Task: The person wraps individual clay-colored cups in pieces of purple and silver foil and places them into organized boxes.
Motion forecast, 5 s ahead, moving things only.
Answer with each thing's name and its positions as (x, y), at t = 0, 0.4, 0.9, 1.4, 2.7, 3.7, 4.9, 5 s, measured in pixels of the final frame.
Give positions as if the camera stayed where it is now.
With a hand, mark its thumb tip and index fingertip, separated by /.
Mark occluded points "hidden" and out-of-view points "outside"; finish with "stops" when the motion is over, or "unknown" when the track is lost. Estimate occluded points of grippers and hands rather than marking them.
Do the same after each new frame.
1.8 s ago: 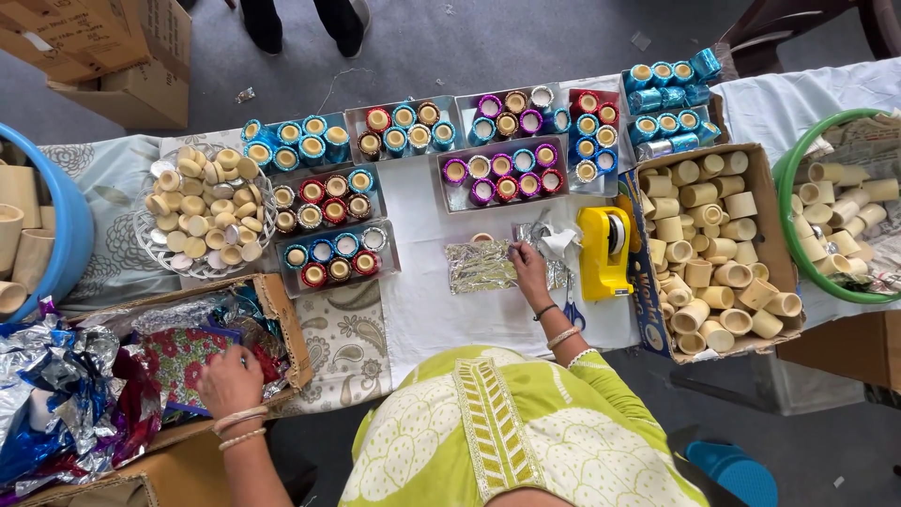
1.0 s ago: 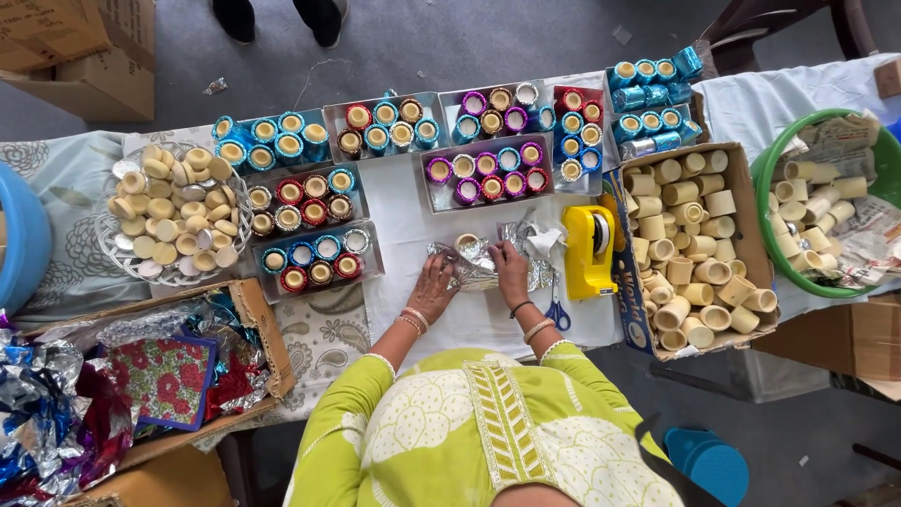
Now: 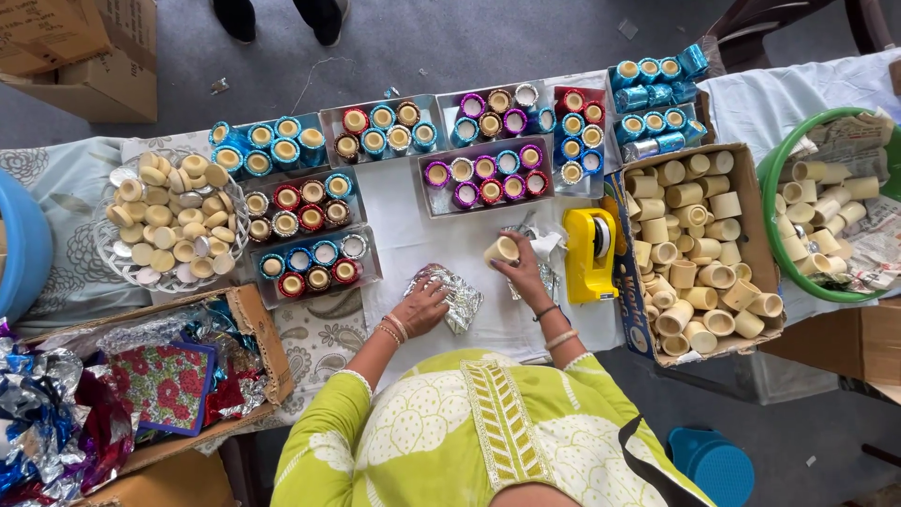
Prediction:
purple and silver foil sheet: (450, 296) (461, 281) (451, 270) (455, 270) (455, 285) (458, 265) (456, 259) (455, 258)
clay-colored cup: (501, 252) (524, 263) (463, 256) (457, 263) (456, 265) hidden hidden hidden
left hand: (442, 314)/(442, 308) (461, 261)/(463, 264) (444, 247)/(450, 232) (436, 265)/(435, 252) (449, 272)/(455, 254) (442, 272)/(451, 263) (447, 261)/(448, 258) (446, 261)/(447, 258)
right hand: (489, 263)/(498, 235) (514, 274)/(531, 250) (456, 268)/(471, 246) (464, 265)/(474, 249) (462, 265)/(467, 258) (460, 281)/(462, 273) (462, 262)/(463, 258) (465, 262)/(464, 259)

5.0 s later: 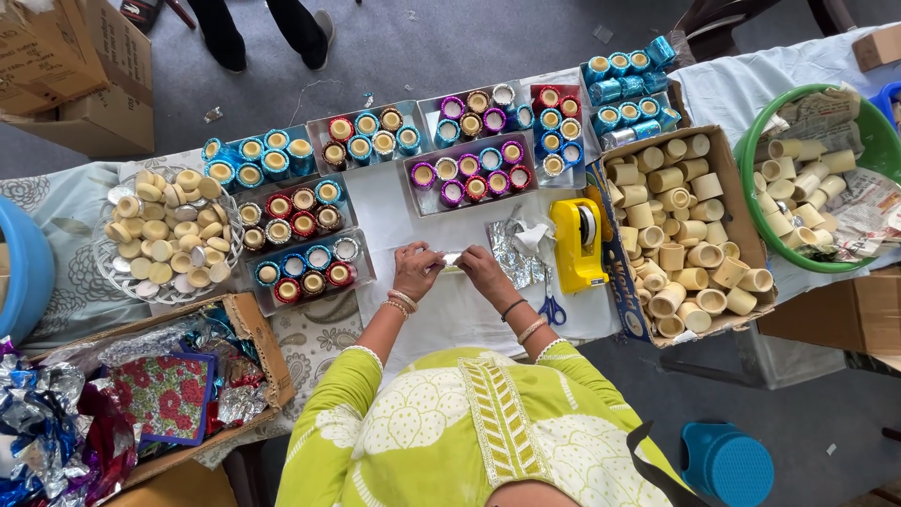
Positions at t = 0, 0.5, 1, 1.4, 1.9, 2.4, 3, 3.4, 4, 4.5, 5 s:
purple and silver foil sheet: (450, 262) (454, 262) (454, 262) (452, 261) (450, 261) (452, 260) (454, 261) (459, 261) (467, 257) (470, 249) (468, 247)
left hand: (442, 266)/(443, 263) (441, 265)/(444, 261) (442, 264)/(445, 258) (442, 266)/(445, 258) (441, 265)/(444, 258) (442, 264)/(443, 260) (438, 266)/(451, 262) (438, 268)/(451, 260) (452, 273)/(459, 260) (456, 265)/(462, 250) (455, 265)/(460, 249)
right hand: (460, 266)/(459, 262) (468, 271)/(465, 262) (466, 259)/(469, 260) (466, 266)/(463, 254) (456, 264)/(460, 259) (456, 260)/(462, 250) (462, 259)/(461, 251) (494, 260)/(495, 252) (608, 266)/(610, 266) (601, 273)/(608, 271) (603, 284)/(607, 283)

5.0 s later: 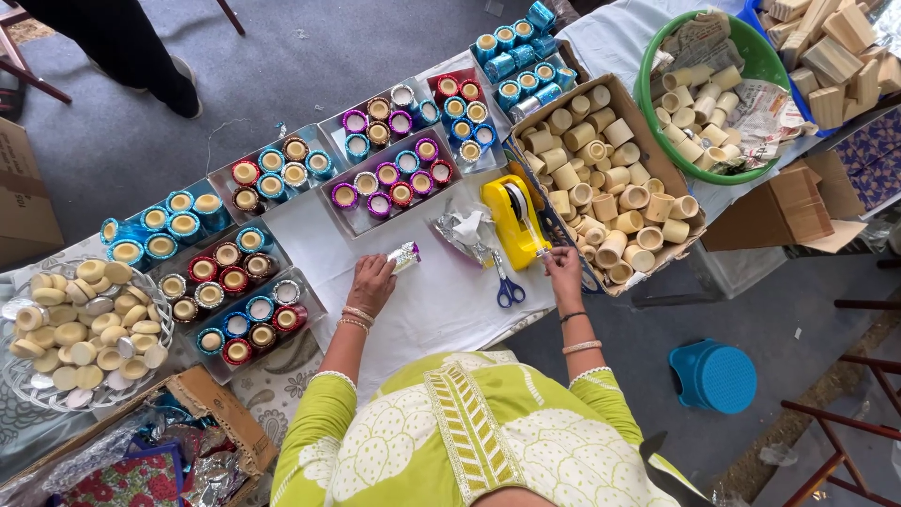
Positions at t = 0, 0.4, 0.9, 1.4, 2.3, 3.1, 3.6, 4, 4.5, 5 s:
purple and silver foil sheet: (403, 256) (402, 260) (400, 260) (396, 264) (397, 263) (388, 268) stops
strip of clear tape: (538, 242) (537, 280) hidden hidden hidden hidden hidden hidden hidden hidden
left hand: (395, 277)/(394, 260) (394, 281)/(395, 264) (391, 281)/(392, 265) (392, 282)/(392, 266) (390, 282)/(391, 266) (386, 274)/(382, 261) (386, 274)/(377, 269) stops
right hand: (544, 253)/(547, 251) (530, 279)/(533, 279) (415, 262)/(417, 263) (400, 254)/(402, 253) (405, 253)/(397, 245) (396, 271)/(386, 259) stops

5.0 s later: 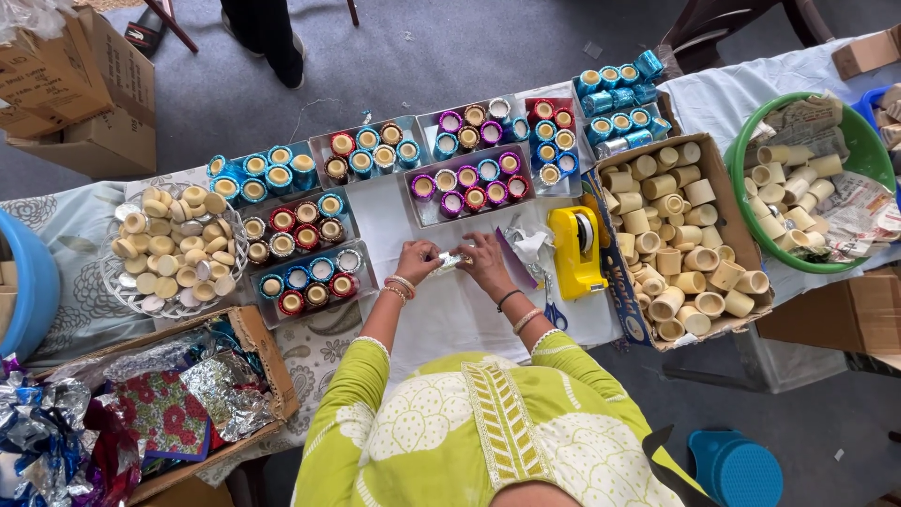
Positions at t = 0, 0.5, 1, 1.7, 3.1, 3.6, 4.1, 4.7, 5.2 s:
strip of clear tape: hidden hidden (592, 263) (595, 290) hidden hidden hidden hidden hidden
right hand: (457, 268)/(452, 252) (600, 267)/(599, 265) (596, 274)/(597, 271) (594, 290)/(596, 289) (518, 298)/(521, 294) (447, 257)/(448, 258) (449, 259)/(452, 248) (454, 266)/(443, 255) (465, 259)/(469, 228)

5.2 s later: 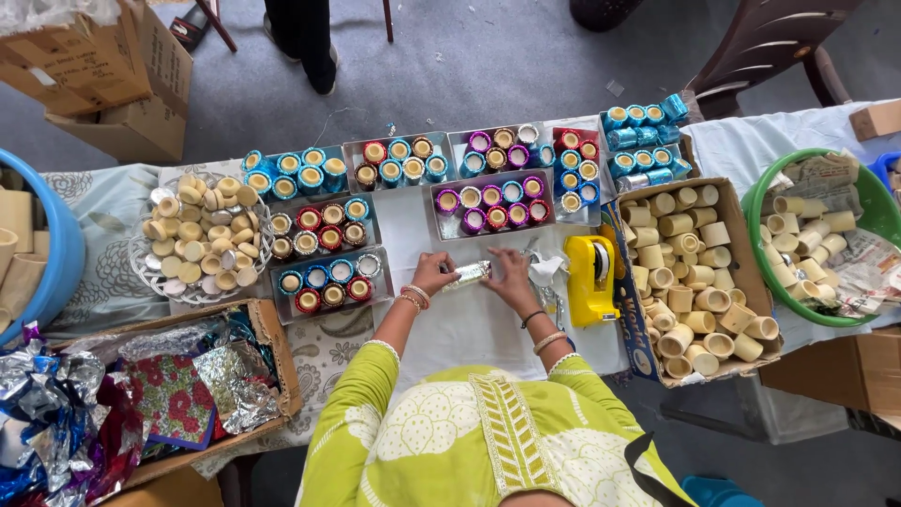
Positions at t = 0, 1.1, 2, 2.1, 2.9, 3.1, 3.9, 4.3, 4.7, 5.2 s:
left hand: (458, 276)/(452, 268) (467, 284)/(467, 256) (472, 282)/(484, 263) (474, 281)/(484, 263) (466, 276)/(483, 259) (468, 268)/(482, 242) (465, 270)/(474, 260) stops
right hand: (482, 275)/(490, 246) (475, 279)/(477, 257) (483, 268)/(490, 255) (485, 265)/(490, 254) (492, 274)/(488, 266) (494, 269)/(491, 261) (493, 268)/(491, 257) (473, 283)/(475, 272) (472, 278)/(475, 269) (478, 274)/(485, 257)

